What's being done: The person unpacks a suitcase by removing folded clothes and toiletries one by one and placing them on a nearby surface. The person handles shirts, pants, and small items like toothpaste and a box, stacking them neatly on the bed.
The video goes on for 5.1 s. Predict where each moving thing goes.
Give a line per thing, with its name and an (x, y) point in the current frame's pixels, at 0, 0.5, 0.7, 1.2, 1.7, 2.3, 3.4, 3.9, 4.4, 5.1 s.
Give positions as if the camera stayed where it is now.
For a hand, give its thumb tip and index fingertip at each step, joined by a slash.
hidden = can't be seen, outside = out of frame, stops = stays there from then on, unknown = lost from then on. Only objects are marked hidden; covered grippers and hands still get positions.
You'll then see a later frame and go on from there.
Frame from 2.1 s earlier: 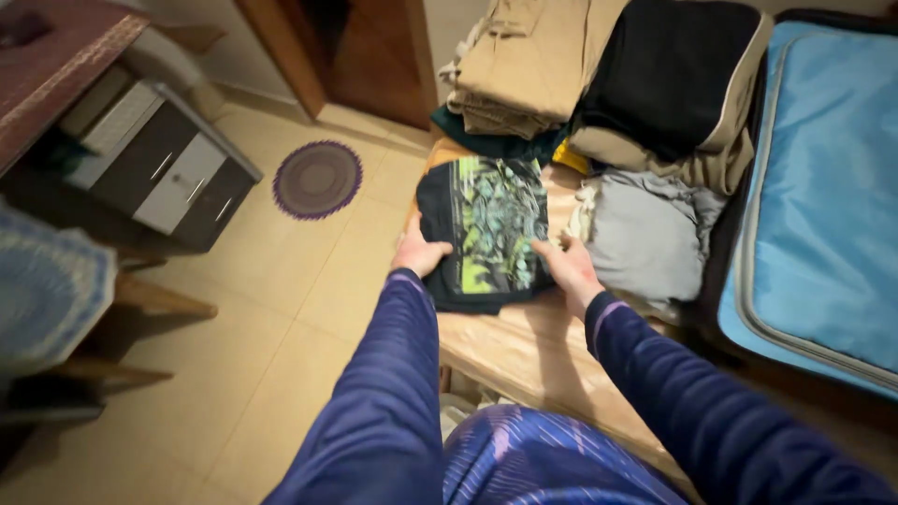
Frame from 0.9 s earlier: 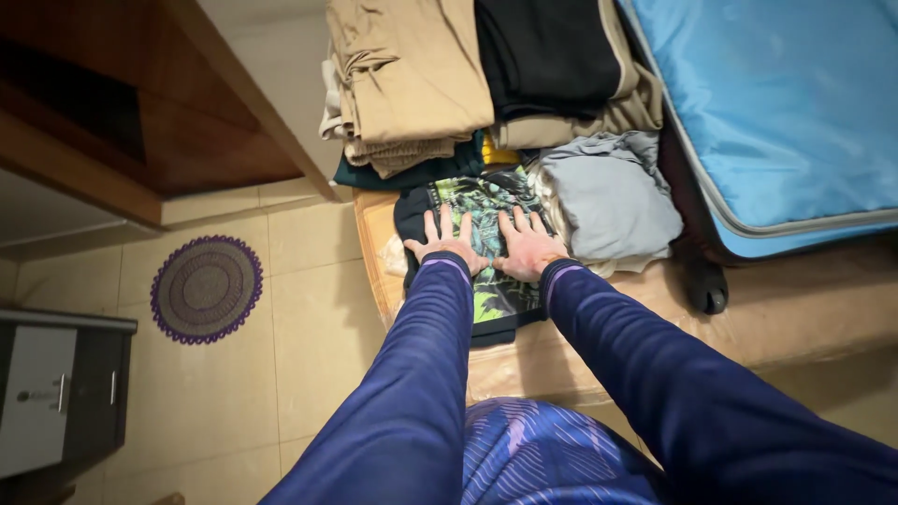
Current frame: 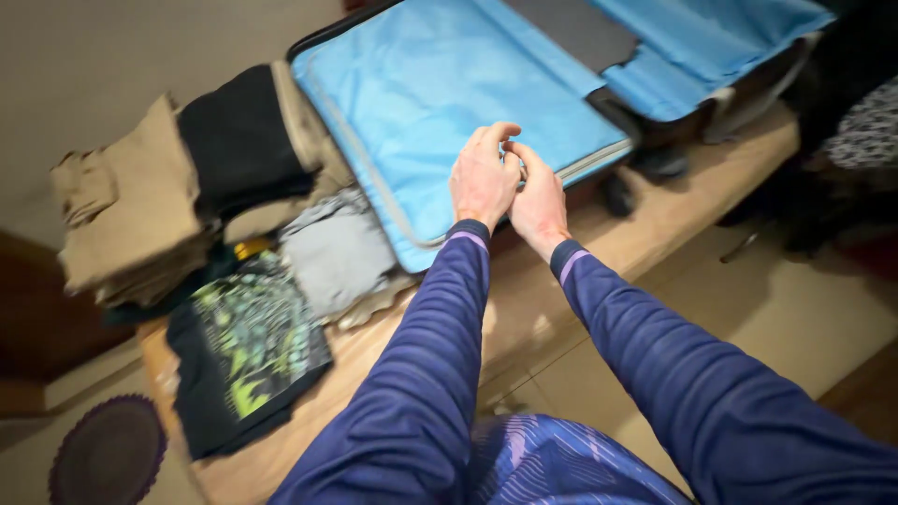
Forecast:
folded dark grey pants: (575, 28) (575, 28) (575, 28) (575, 28) outside (654, 41) (217, 119) (221, 148) (231, 148) (231, 148)
left hand: (508, 152)/(513, 128) (647, 50)/(646, 22) (637, 55)/(632, 27) (589, 75)/(590, 35) (612, 18)/(617, 9) (622, 54)/(604, 91) (94, 110)/(99, 111) (263, 183)/(228, 165) (380, 109)/(365, 81) (450, 66)/(434, 35)
right hand: (499, 175)/(509, 147) (682, 42)/(679, 28) (677, 34)/(674, 29) (650, 29)/(646, 40) outside/(652, 21) outside/(683, 1) (211, 32)/(203, 51) (306, 142)/(308, 120) (405, 59)/(407, 54) (448, 9)/(452, 1)

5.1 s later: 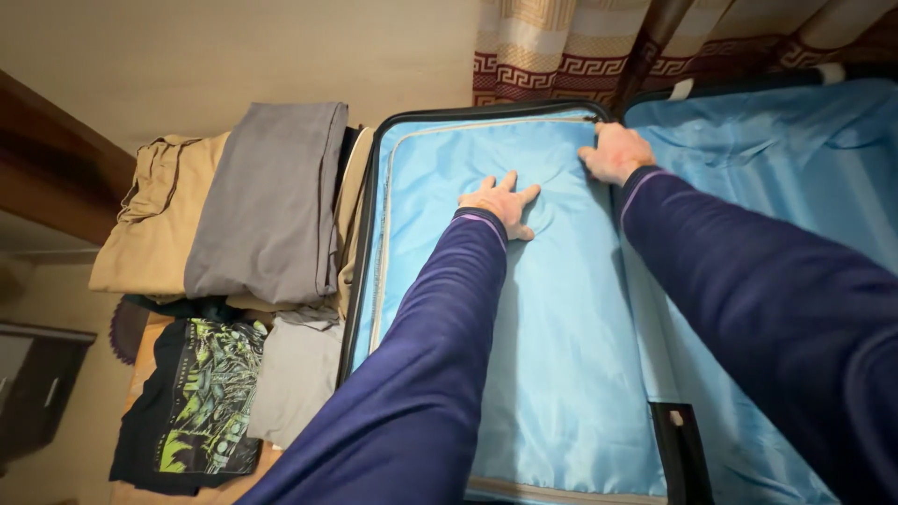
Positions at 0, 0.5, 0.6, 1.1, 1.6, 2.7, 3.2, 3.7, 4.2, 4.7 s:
left hand: (530, 238)/(538, 186) (534, 225)/(537, 185) (537, 201)/(532, 155) (538, 205)/(536, 146) (534, 213)/(535, 156) (452, 135)/(459, 133) (400, 151)/(394, 146) (383, 169)/(384, 163) (393, 174)/(397, 152) (375, 235)/(389, 214)
right hand: (581, 153)/(597, 140) (587, 121)/(603, 111) (590, 124)/(601, 115) (603, 122)/(604, 119) (596, 120)/(598, 110) (460, 127)/(465, 126) (396, 143)/(400, 139) (388, 153)/(396, 155) (395, 168)/(403, 163) (385, 251)/(400, 248)

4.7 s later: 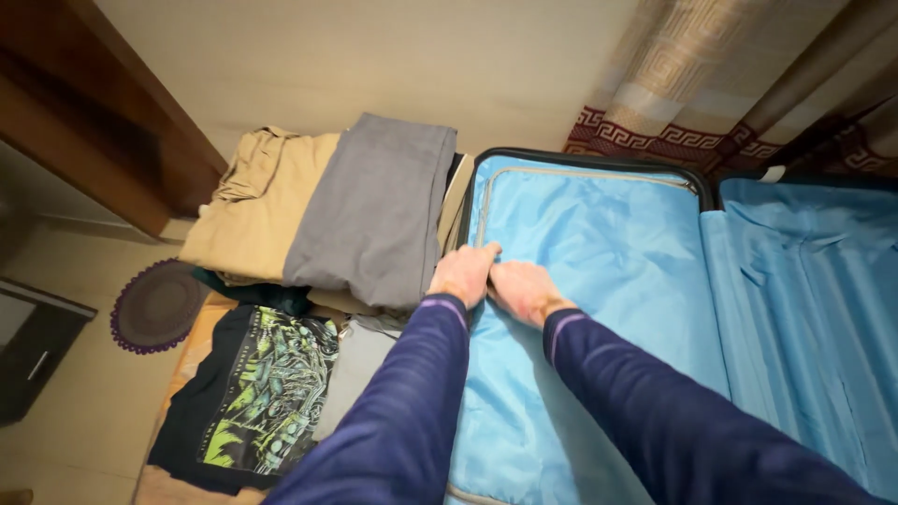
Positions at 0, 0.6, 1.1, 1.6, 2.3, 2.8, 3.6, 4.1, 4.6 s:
blue zippered suitcase divider flap: (596, 302) (596, 302) (596, 302) (596, 302) (596, 302) (596, 302) (571, 332) (655, 288) (862, 366)
left hand: (481, 268)/(496, 251) (437, 432)/(451, 381) outside/(423, 478) outside outside outside outside/(441, 467) (868, 428)/(795, 332) outside
right hand: (488, 286)/(499, 285) (452, 441)/(452, 432) outside outside outside outside outside (783, 459)/(788, 435) outside

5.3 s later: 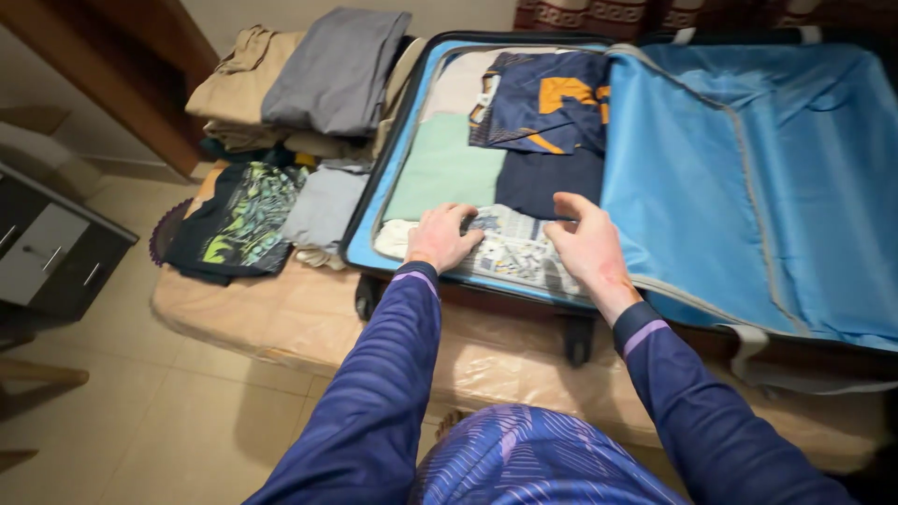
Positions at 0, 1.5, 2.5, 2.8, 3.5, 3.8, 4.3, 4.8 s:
folded mint green garment: (446, 166) (446, 166) (451, 116) (439, 125) (445, 126) (389, 96) (189, 161) (240, 204)
left hand: (480, 235)/(471, 215) (452, 207)/(467, 156) (437, 149)/(444, 123) (434, 168)/(453, 133) (396, 84)/(412, 92) (333, 75)/(377, 89) (156, 154)/(174, 126) (249, 206)/(237, 171)
right hand: (554, 223)/(561, 196) (503, 174)/(511, 162) (454, 192)/(477, 191) (438, 129)/(448, 141) (470, 105)/(461, 107) (412, 83)/(401, 89) (192, 151)/(206, 146) (262, 224)/(281, 182)

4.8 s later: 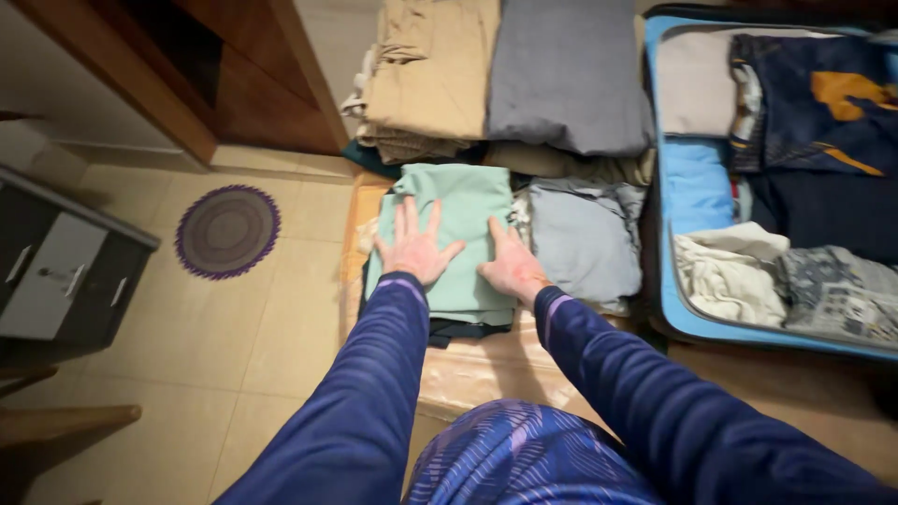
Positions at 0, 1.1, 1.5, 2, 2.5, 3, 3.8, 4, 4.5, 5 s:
folded mint green garment: (449, 241) (418, 226) stops
crumpled white garment: (730, 275) (753, 283) (637, 159) (524, 197) (535, 225) (528, 228) (493, 211) stops
patterned shirt bundled with black garment: (839, 292) (839, 292) (839, 292) (839, 292) (839, 292) (839, 292) (813, 278) (832, 288) (837, 204) (582, 184)
left hand: (459, 244)/(433, 197) (758, 296)/(713, 266) (648, 121)/(637, 119) (542, 187)/(514, 160) (576, 211)/(560, 171) (552, 207)/(551, 174) (839, 284)/(798, 291) (857, 289)/(837, 293) outside/(891, 136) (575, 166)/(523, 143)
right hand: (476, 266)/(494, 212) (872, 250)/(868, 233) (789, 194)/(776, 179) (542, 210)/(557, 175) (560, 226)/(566, 206) (548, 249)/(557, 200) (894, 282)/(886, 247) outside/(870, 248) outside/(855, 171) (603, 179)/(588, 176)

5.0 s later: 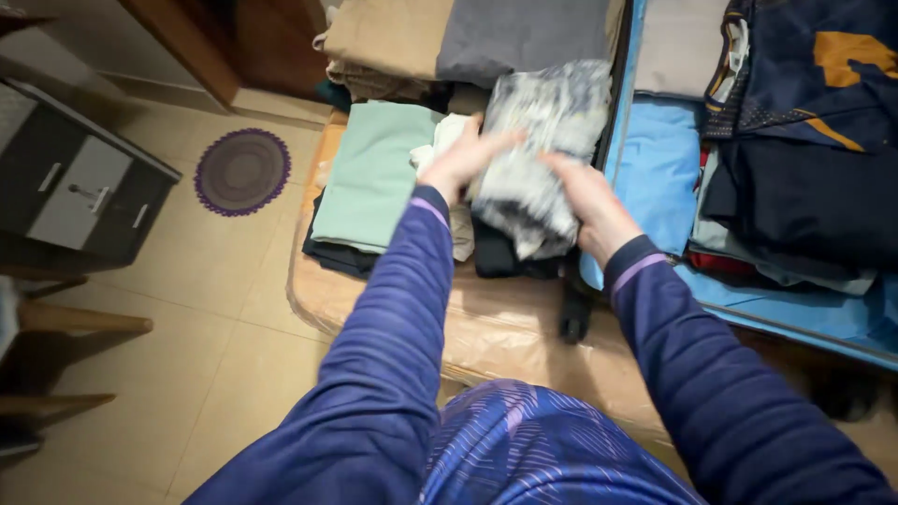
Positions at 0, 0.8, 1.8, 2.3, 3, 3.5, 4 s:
patterned shirt bundled with black garment: (540, 154) (559, 163) (547, 168) stops
stack of folded clothes with navy top: (800, 203) (800, 203) (822, 203) (821, 218) (893, 226) (851, 265) (672, 163)
left hand: (521, 132)/(486, 108) (586, 154)/(586, 138) (794, 178)/(698, 176) (786, 192)/(701, 196) (805, 196)/(777, 210) (752, 226)/(749, 235) (558, 132)/(570, 113)
right hand: (542, 147)/(542, 145) (513, 186)/(555, 148) outside/(874, 261) outside/(856, 236) outside outside/(871, 306) (741, 206)/(719, 202)

